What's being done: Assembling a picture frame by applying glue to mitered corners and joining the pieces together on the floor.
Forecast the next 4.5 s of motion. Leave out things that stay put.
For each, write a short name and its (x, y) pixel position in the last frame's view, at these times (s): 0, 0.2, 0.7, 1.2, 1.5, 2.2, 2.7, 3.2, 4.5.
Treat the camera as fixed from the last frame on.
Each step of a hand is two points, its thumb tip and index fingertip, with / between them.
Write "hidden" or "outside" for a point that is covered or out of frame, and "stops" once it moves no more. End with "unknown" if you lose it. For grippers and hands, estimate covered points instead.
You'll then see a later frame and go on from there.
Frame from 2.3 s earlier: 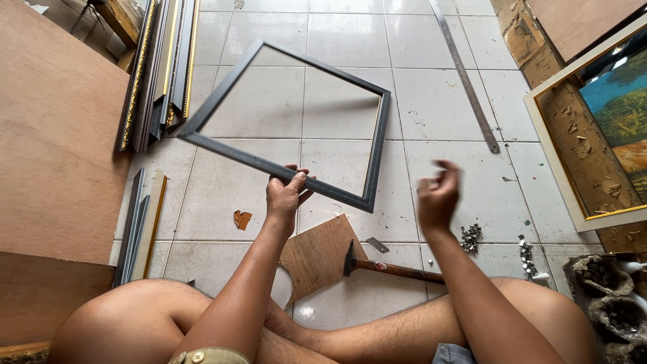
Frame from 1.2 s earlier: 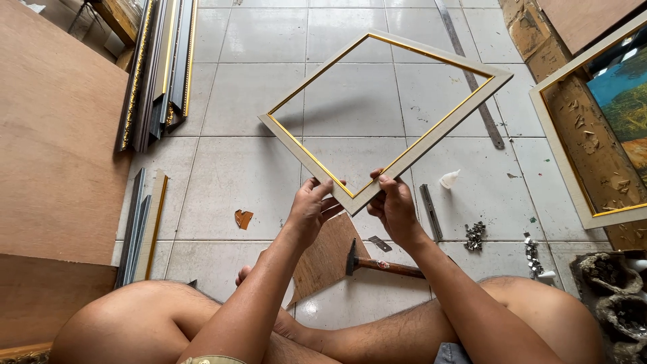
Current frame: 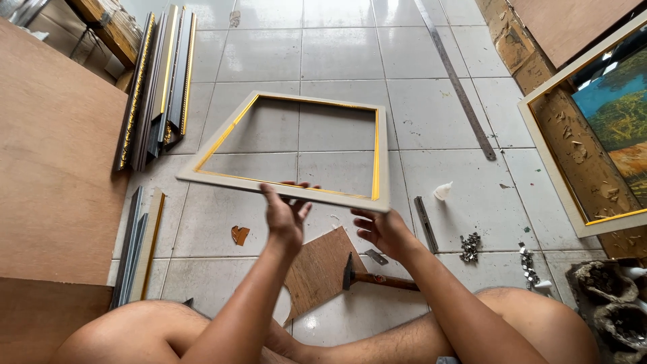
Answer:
picture frame with gold trim: (298, 149) (321, 163) (343, 152) (332, 137) (311, 143) (304, 147) (360, 65) (436, 137) (405, 175)
small white glue bottle: (442, 191) (442, 191) (442, 191) (442, 191) (442, 191) (442, 191) (442, 191) (442, 191) (355, 210)
left hand: (259, 186)/(291, 182) (252, 181)/(284, 188) (391, 230)/(390, 229) (263, 172)/(269, 180) (325, 184)/(321, 178) (320, 196)/(306, 189) (322, 183)/(287, 168) (344, 224)/(352, 178) (324, 227)/(324, 209)
right hand: (364, 209)/(356, 203) (399, 177)/(367, 192) (397, 171)/(377, 178) (395, 171)/(387, 172) (339, 227)/(339, 205) (366, 193)/(370, 202) (361, 194)/(357, 185) (342, 221)/(344, 206) (349, 214)/(351, 210)

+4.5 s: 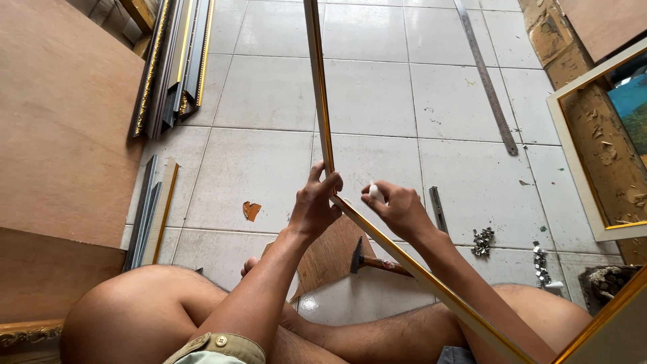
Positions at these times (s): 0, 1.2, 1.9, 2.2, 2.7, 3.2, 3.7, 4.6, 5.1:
picture frame with gold trim: (425, 162) (369, 170) (368, 171) (367, 170) (367, 169) (378, 168) (425, 154) (489, 120) (438, 73)
small white glue bottle: (375, 191) (366, 204) (366, 202) (366, 202) (375, 199) (405, 189) stops
left hand: (335, 208)/(338, 191) (342, 207)/(346, 193) (343, 207)/(347, 193) (342, 207)/(346, 194) (340, 207)/(345, 193) (337, 206)/(341, 190) (333, 204)/(337, 185) (366, 207)/(377, 171) (361, 188)/(364, 191)
right hand: (363, 197)/(364, 194) (361, 211)/(359, 200) (358, 211)/(358, 204) (360, 209)/(359, 205) (366, 204)/(365, 199) (402, 197)/(399, 183) (357, 242)/(358, 188) (367, 189)/(366, 188) (351, 182)/(361, 168)

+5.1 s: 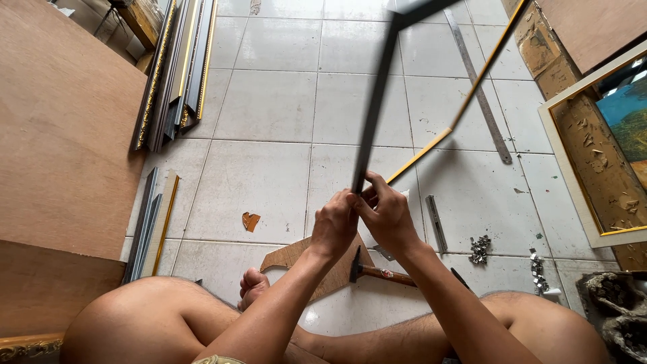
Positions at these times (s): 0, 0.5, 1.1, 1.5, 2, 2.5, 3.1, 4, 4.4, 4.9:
picture frame with gold trim: (430, 86) (348, 91) (331, 128) (328, 137) (328, 137) (330, 136) (329, 138) (330, 137) (329, 135) (329, 128)
small white glue bottle: (403, 196) (403, 196) (375, 217) (369, 225) (376, 223) (370, 224) (369, 226) (370, 230) (391, 207) (462, 194)
left hand: (359, 197)/(362, 200) (337, 190)/(335, 185) (333, 195)/(333, 194) (331, 201)/(331, 201) (335, 206)/(332, 207) (339, 205)/(333, 205) (340, 206)/(334, 206) (341, 206)/(335, 206) (337, 203)/(329, 200) (335, 197)/(326, 189)
right hand: (348, 191)/(358, 178) (406, 205)/(428, 179) (367, 226)/(371, 223) (362, 233)/(366, 227) (367, 230)/(370, 225) (360, 229)/(364, 226) (359, 231)/(363, 225) (360, 234)/(365, 231) (381, 211)/(388, 212) (458, 198)/(463, 192)

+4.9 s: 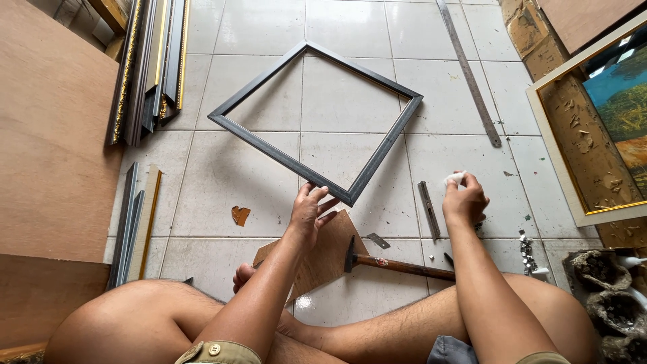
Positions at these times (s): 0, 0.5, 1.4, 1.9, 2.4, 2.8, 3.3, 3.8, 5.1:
hammer with wooden handle: (388, 265) (388, 265) (388, 265) (388, 265) (445, 274) (446, 274) (424, 272) stops
notched plywood scrap: (322, 253) (322, 253) (322, 253) (320, 253) (329, 234) (337, 232) stops
small metal V-nail: hidden hidden hidden hidden hidden hidden hidden (466, 219) (347, 198)
left hand: (328, 187)/(318, 179) (329, 186)/(319, 176) (315, 174)/(306, 164) (312, 175)/(297, 165) (326, 189)/(309, 183) (327, 227)/(333, 193) (337, 235)/(340, 203) (393, 264)/(398, 227) (329, 234)/(334, 197)
right hand: (450, 183)/(455, 177) (463, 188)/(484, 178) (360, 187)/(356, 213) (337, 284)/(319, 227) (352, 256)/(344, 216) (351, 255)/(346, 215) (361, 230)/(365, 203) (467, 220)/(466, 216) (349, 197)/(347, 193)

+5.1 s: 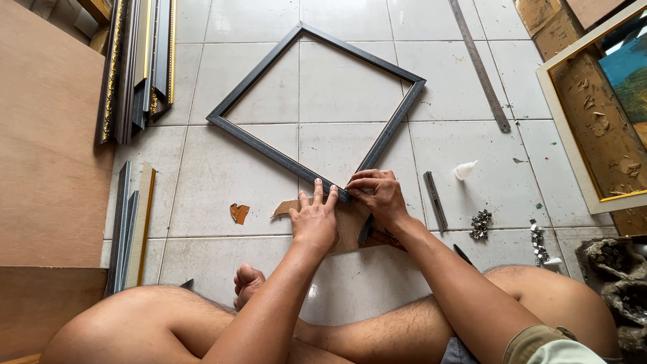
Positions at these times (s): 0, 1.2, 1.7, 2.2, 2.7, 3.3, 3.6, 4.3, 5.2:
hammer with wooden handle: (384, 238) (382, 236) (371, 207) (375, 197) (376, 192) (369, 205) (368, 212) (371, 203) (418, 221)
right hand: (349, 190)/(347, 185) (387, 246)/(382, 229) (365, 203)/(357, 179) (368, 191)/(362, 163) (369, 187)/(367, 160) (363, 201)/(353, 178) (361, 204)/(353, 182) (362, 197)/(357, 176) (401, 208)/(409, 204)

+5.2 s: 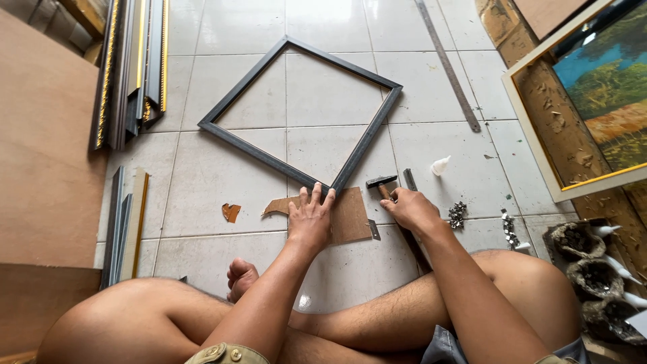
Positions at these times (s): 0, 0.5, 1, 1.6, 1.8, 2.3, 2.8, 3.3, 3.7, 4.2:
small metal V-nail: hidden hidden (452, 210) (338, 179) (328, 181) (331, 187) (333, 188) (336, 190) (347, 205) (344, 203)
left hand: (326, 229)/(330, 193) (324, 226)/(331, 196) (324, 227)/(332, 197) (320, 221)/(317, 187) (319, 220)/(317, 188) (319, 221)/(316, 187) (319, 221)/(317, 187) (319, 220)/(321, 189) stops
right hand: (383, 202)/(391, 199) (458, 208)/(458, 201) (450, 209)/(451, 205) (344, 182)/(336, 176) (331, 184)/(325, 180) (335, 190)/(331, 186) (336, 190)/(331, 185) (340, 190)/(334, 187) (357, 192)/(352, 185) (347, 202)/(343, 200)

